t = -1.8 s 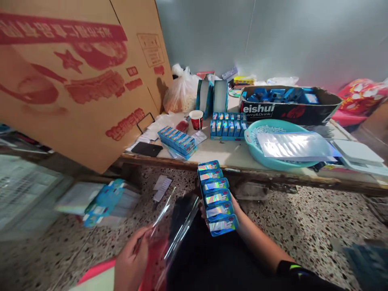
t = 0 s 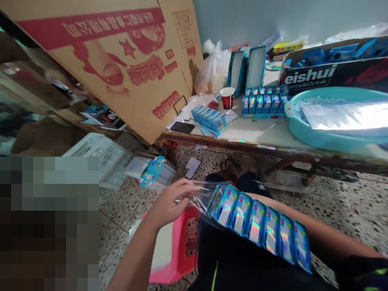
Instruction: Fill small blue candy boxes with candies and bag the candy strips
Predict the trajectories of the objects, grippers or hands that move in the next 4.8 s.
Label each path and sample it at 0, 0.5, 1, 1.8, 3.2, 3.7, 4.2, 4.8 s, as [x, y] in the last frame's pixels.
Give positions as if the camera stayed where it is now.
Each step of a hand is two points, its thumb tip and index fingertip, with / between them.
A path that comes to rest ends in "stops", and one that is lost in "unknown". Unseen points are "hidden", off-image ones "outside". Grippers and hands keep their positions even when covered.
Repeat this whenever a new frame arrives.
tray of blue candy boxes: hidden hidden [236, 209] [206, 201] [203, 192] [207, 197] [209, 193] [213, 194]
clear plastic bag: [205, 199] [204, 190] [195, 163] [196, 170] [193, 168] [204, 187] [207, 187] [212, 192]
left hand: [191, 194]/[200, 190] [206, 195]/[212, 189] [204, 170]/[213, 170] [198, 190]/[198, 181] [192, 196]/[197, 191] [195, 189]/[194, 187] [197, 184]/[196, 181] [201, 190]/[203, 187]

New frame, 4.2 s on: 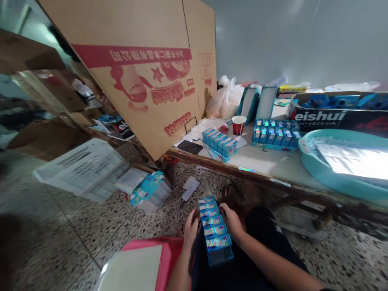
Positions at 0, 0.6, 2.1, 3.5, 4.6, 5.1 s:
tray of blue candy boxes: [214, 229] [218, 231] [220, 229] [224, 238] [214, 219] [201, 166]
clear plastic bag: [212, 220] [217, 228] [220, 230] [226, 244] [218, 235] [207, 180]
left hand: [201, 214]/[199, 209] [204, 222]/[206, 218] [209, 234]/[208, 231] [213, 279]/[217, 277] [207, 211]/[216, 209] [196, 168]/[190, 160]
right hand: [221, 211]/[218, 214] [224, 214]/[219, 211] [232, 225]/[228, 225] [250, 262]/[246, 265] [223, 223]/[221, 213] [216, 172]/[212, 160]

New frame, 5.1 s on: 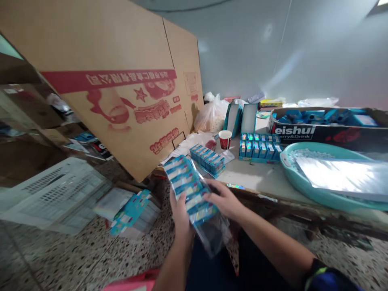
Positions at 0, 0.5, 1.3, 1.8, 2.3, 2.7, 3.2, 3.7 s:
tray of blue candy boxes: [189, 189] [200, 143] [204, 159] stops
clear plastic bag: [196, 204] [204, 146] [210, 163] stops
left hand: [183, 194]/[177, 183] [194, 146]/[190, 144] outside outside unknown
right hand: [204, 199]/[200, 184] [209, 140]/[211, 137] [240, 236]/[240, 234] [241, 238]/[240, 235] [243, 239]/[241, 235] [242, 239]/[239, 235] [241, 240]/[239, 237] [235, 241]/[235, 240]

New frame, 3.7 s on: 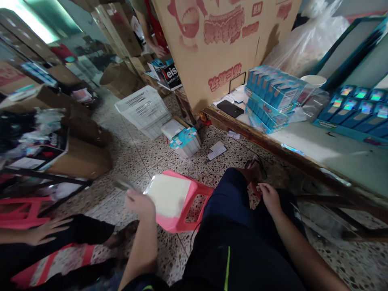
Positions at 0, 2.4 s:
clear plastic bag: [129, 187] [230, 177]
left hand: [130, 191]/[140, 187] [234, 191]/[234, 173]
right hand: [259, 184]/[259, 185] [232, 184]/[225, 178]

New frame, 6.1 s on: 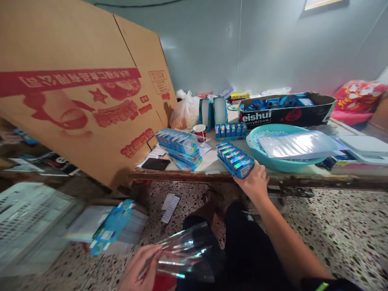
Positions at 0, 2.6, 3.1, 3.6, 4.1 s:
tray of blue candy boxes: [235, 159] [224, 282] outside outside outside
clear plastic bag: [188, 253] [176, 245] [160, 226] [182, 206] [180, 211]
left hand: [158, 254]/[160, 245] [157, 232]/[163, 234] [148, 227]/[156, 228] [165, 248]/[172, 240] [176, 252]/[179, 247]
right hand: [236, 176]/[254, 160] [250, 259]/[226, 251] [210, 265]/[184, 259] [213, 241]/[195, 230] [204, 234]/[200, 222]

